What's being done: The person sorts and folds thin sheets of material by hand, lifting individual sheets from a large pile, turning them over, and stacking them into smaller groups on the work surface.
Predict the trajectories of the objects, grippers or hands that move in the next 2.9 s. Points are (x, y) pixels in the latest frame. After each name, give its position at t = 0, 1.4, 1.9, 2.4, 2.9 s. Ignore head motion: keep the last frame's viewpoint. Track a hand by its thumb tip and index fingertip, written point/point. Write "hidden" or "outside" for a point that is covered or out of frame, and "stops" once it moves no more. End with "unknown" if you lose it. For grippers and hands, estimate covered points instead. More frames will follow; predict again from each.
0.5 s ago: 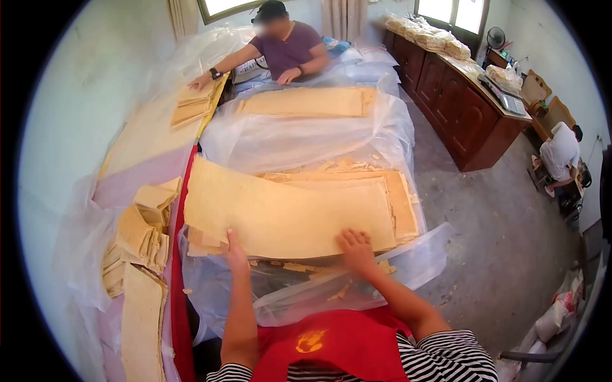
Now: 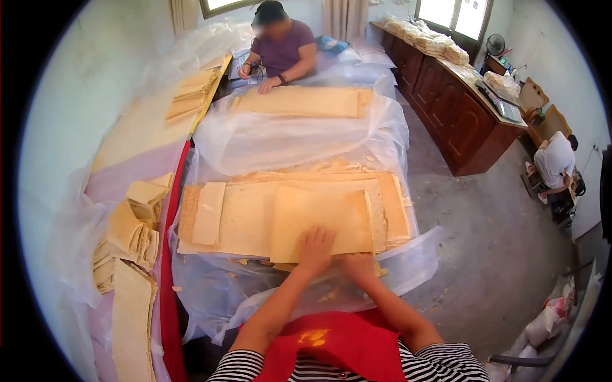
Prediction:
thin pale yellow sheet: (320, 224) (305, 227) (291, 223) (292, 218) (301, 226)
left hand: (329, 248)/(332, 231) (313, 268)/(315, 253) (287, 245)/(287, 242) (287, 254)/(288, 237) (276, 231)/(278, 228)
right hand: (350, 263)/(350, 258) (333, 251)/(326, 250) (310, 248)/(305, 225) (321, 238)/(314, 226) (329, 216)/(330, 204)

